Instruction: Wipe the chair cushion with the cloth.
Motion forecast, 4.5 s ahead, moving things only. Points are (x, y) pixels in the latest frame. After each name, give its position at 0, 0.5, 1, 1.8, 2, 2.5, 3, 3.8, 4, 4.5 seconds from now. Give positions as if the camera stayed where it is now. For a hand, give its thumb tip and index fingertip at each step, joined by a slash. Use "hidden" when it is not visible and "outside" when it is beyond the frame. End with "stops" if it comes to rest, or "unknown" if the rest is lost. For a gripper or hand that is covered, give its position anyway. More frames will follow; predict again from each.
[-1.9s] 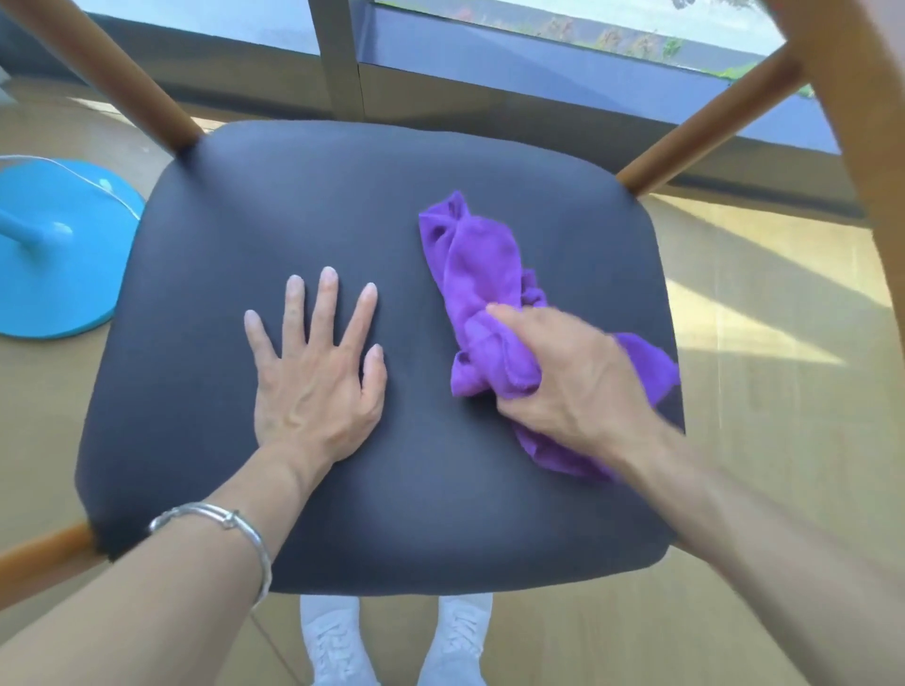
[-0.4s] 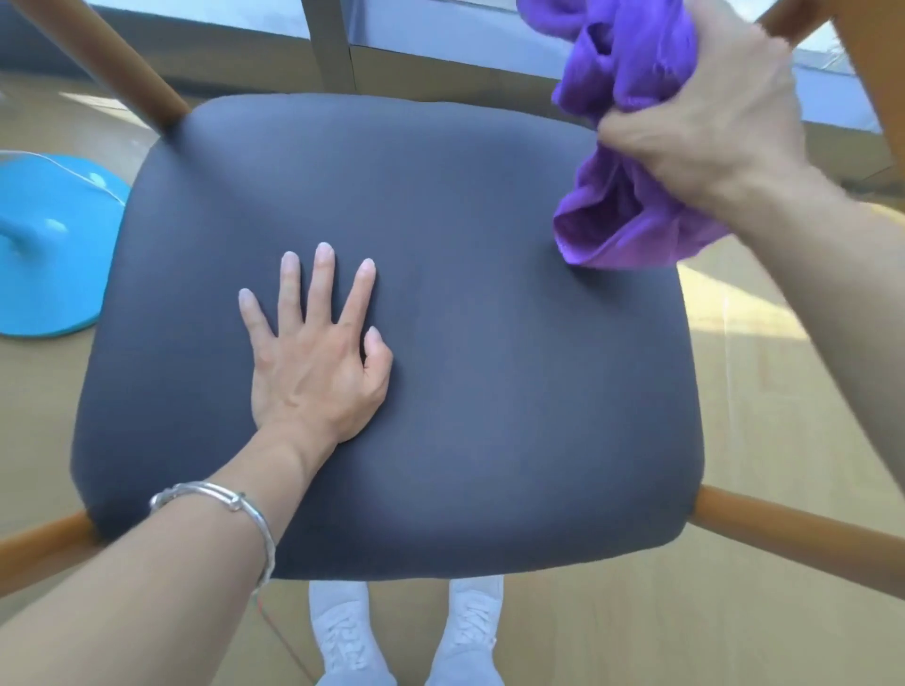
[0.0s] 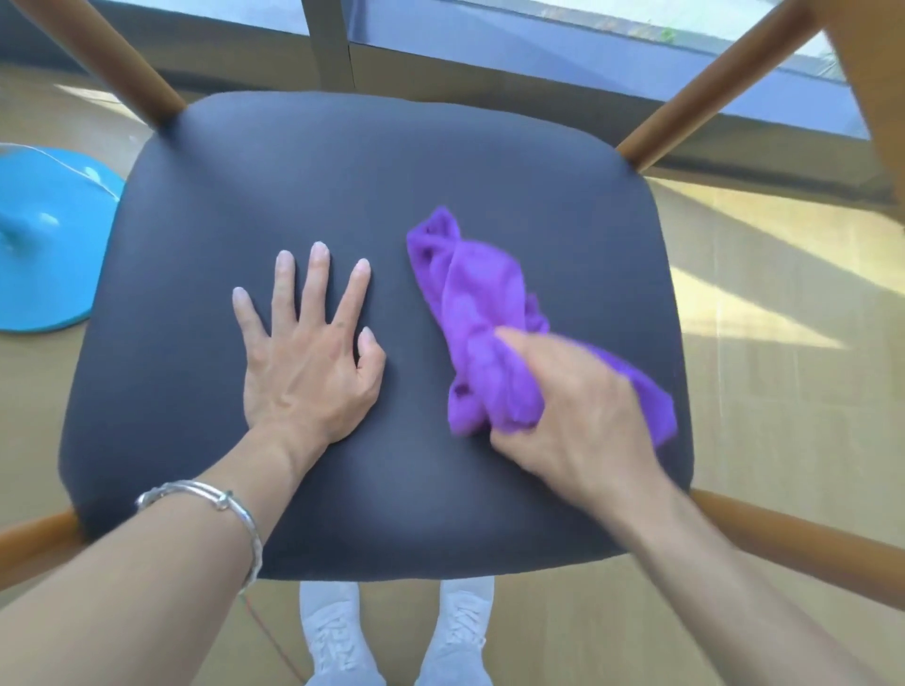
purple cloth: (502, 339) (484, 208) (314, 338) (364, 165) (344, 283) (377, 83) (392, 356) (397, 249) (397, 251) (355, 277)
left hand: (359, 332)/(352, 268) (337, 326)/(331, 272) (208, 353)/(198, 290) (274, 279)/(256, 210) (269, 285)/(256, 221) (264, 288)/(255, 225) (265, 288)/(254, 225) (263, 286)/(254, 224) (264, 286)/(253, 226) (266, 283)/(257, 237)
right hand: (495, 400)/(494, 359) (461, 266)/(469, 174) (311, 400)/(321, 364) (354, 204)/(366, 161) (338, 341)/(353, 315) (364, 104)/(368, 19) (375, 448)/(382, 379) (379, 370)/(367, 242) (390, 202)/(488, 127) (352, 340)/(382, 268)

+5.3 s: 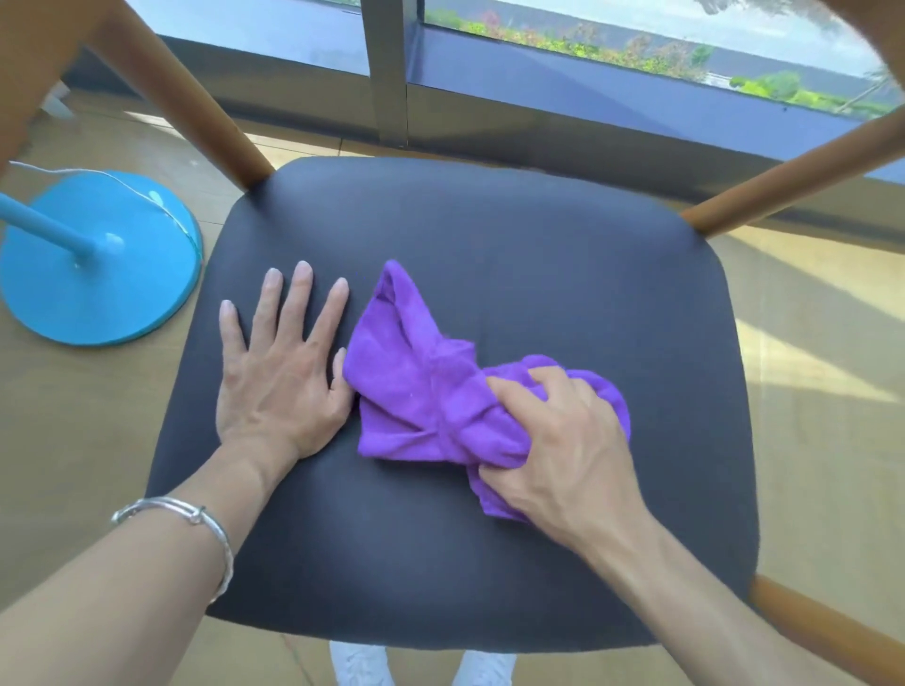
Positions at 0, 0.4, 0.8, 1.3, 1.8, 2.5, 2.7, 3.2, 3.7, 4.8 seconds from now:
purple cloth: (460, 399) (501, 275) (421, 240) (453, 501) (361, 274) (374, 512) (335, 431) (336, 354) (521, 291) (342, 407)
left hand: (339, 351)/(331, 286) (339, 349)/(333, 279) (339, 349)/(330, 280) (335, 347)/(330, 279) (268, 431)/(238, 375) (259, 446)/(234, 385) (260, 450)/(235, 386) (257, 455)/(233, 390) stops
right hand: (482, 468)/(487, 395) (516, 293)/(516, 220) (411, 256)/(417, 196) (463, 554)/(461, 502) (346, 312)/(359, 210) (389, 555)/(389, 507) (353, 431)/(379, 415) (346, 367)/(366, 313) (527, 305)/(557, 297) (366, 429)/(358, 384)

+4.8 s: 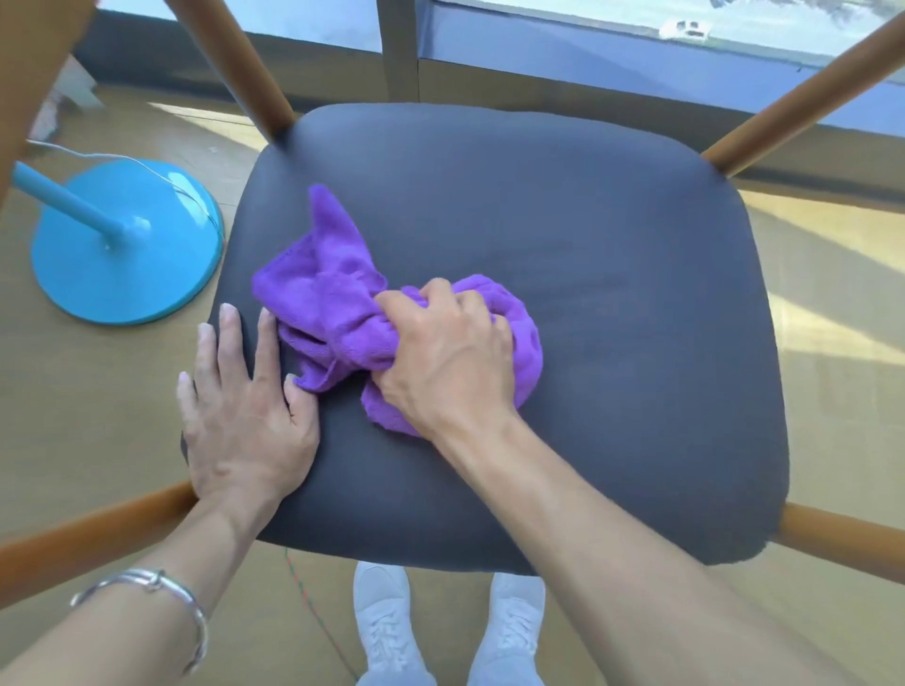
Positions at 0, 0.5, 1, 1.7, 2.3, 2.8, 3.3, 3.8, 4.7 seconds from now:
purple cloth: (371, 322) (637, 276) (376, 330) (429, 335) (512, 342) (533, 152) (552, 363) (576, 225) (585, 209)
left hand: (290, 384)/(261, 323) (291, 379)/(263, 321) (291, 382)/(262, 320) (295, 385)/(267, 327) (373, 297)/(354, 242) (370, 305)/(351, 248) stops
right hand: (393, 351)/(384, 307) (637, 298)/(673, 285) (348, 389)/(370, 286) (436, 361)/(418, 290) (532, 398)/(505, 333) (519, 146)/(511, 103) (549, 418)/(540, 361) (566, 237)/(570, 199) (562, 251)/(583, 184)

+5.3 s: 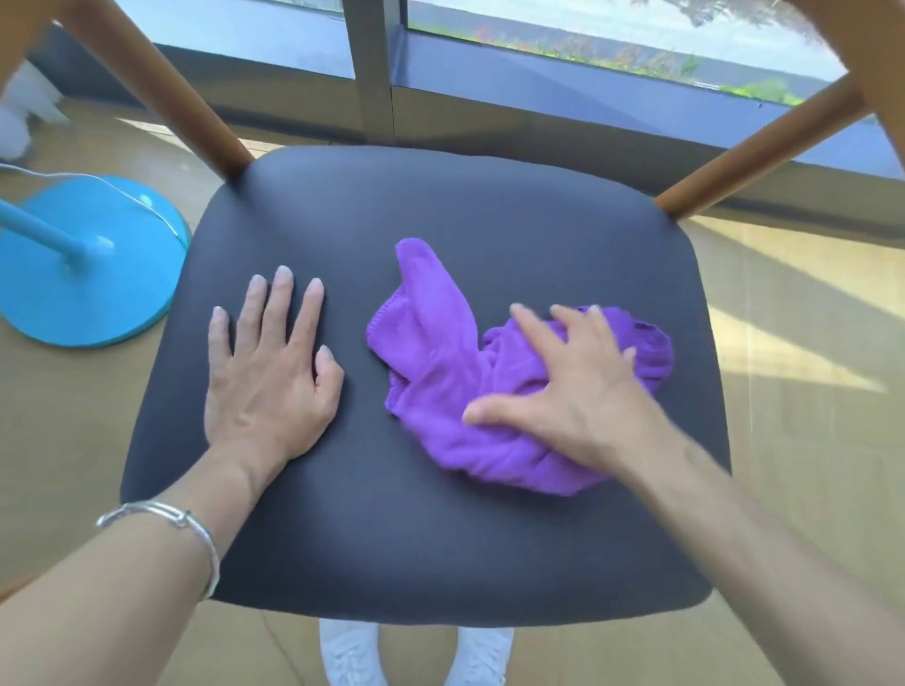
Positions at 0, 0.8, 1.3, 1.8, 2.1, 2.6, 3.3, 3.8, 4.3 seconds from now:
purple cloth: (495, 382) (523, 253) (510, 310) (481, 290) (463, 217) (477, 250) (478, 318) (470, 348) (503, 188)
right hand: (462, 410)/(511, 295) (501, 296)/(540, 225) (444, 386)/(492, 257) (469, 332)/(478, 272) (442, 247)/(453, 213) (449, 274)/(475, 246) (463, 334)/(484, 330) (445, 418)/(462, 372) (494, 196)/(507, 179)

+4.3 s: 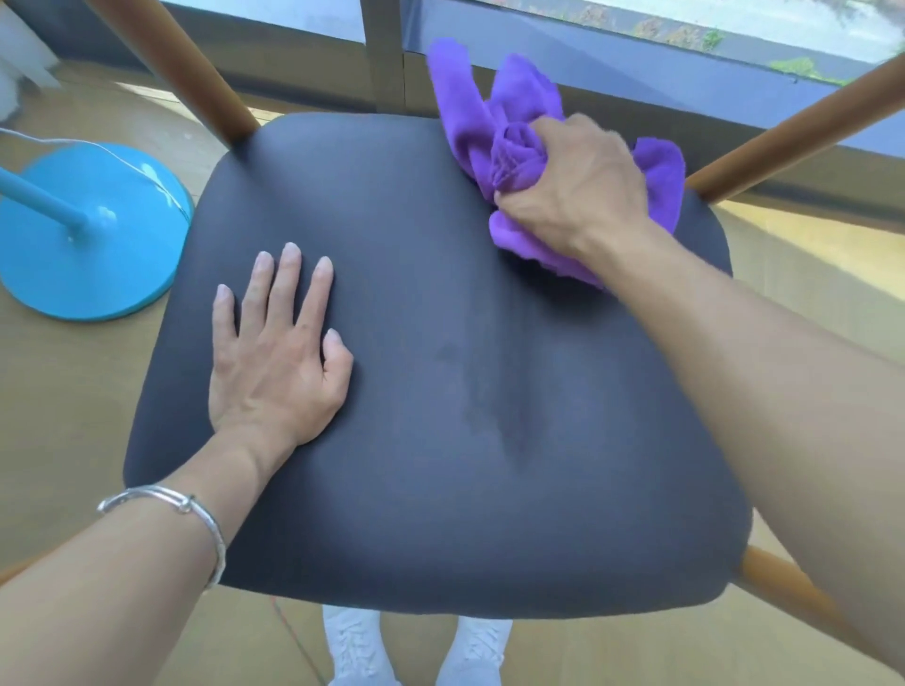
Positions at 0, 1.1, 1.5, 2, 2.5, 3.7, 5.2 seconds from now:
purple cloth: (526, 163) (611, 323) (644, 339) (643, 394) (674, 209) (707, 342) (305, 203)
left hand: (329, 335)/(313, 266) (488, 346)/(456, 286) (478, 361)/(453, 293) (489, 356)/(472, 294) (490, 359)/(473, 292) (489, 359)/(470, 294) (241, 398)/(212, 334)
right hand: (516, 171)/(530, 152) (590, 363)/(608, 343) (628, 365)/(635, 339) (603, 438)/(634, 399) (655, 214)/(669, 213) (687, 359)/(707, 350) (270, 238)/(295, 204)

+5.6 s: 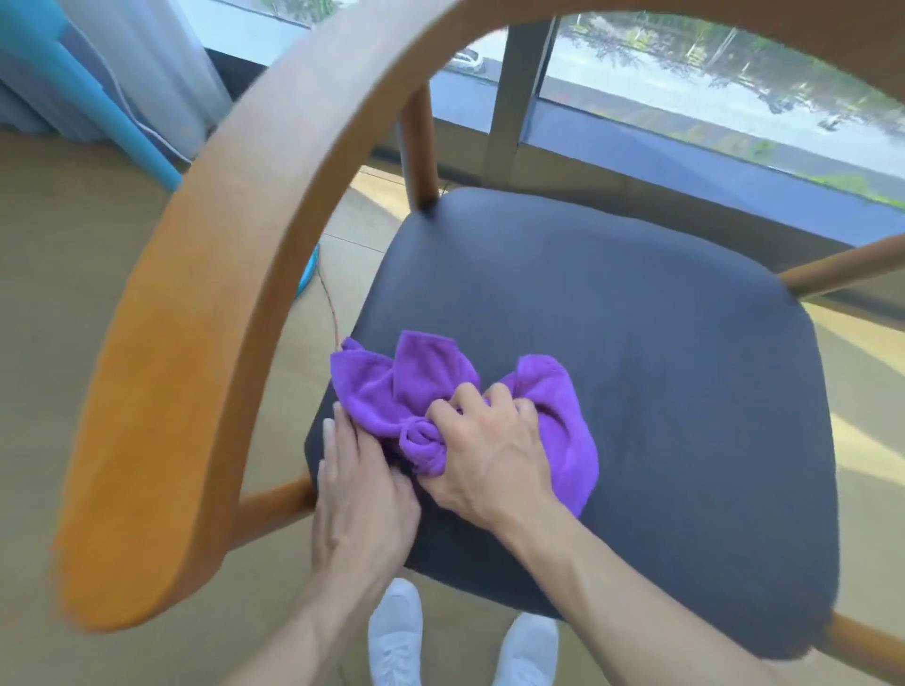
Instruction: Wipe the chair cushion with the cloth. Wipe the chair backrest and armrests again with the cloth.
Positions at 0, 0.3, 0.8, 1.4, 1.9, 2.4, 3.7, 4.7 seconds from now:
purple cloth: (452, 410) (454, 332) (266, 169) (41, 568) (184, 212) (329, 27) outside outside
right hand: (423, 476)/(448, 444) (427, 335)/(468, 346) (171, 168)/(293, 199) outside (119, 300)/(165, 242) (264, 55)/(294, 25) outside outside

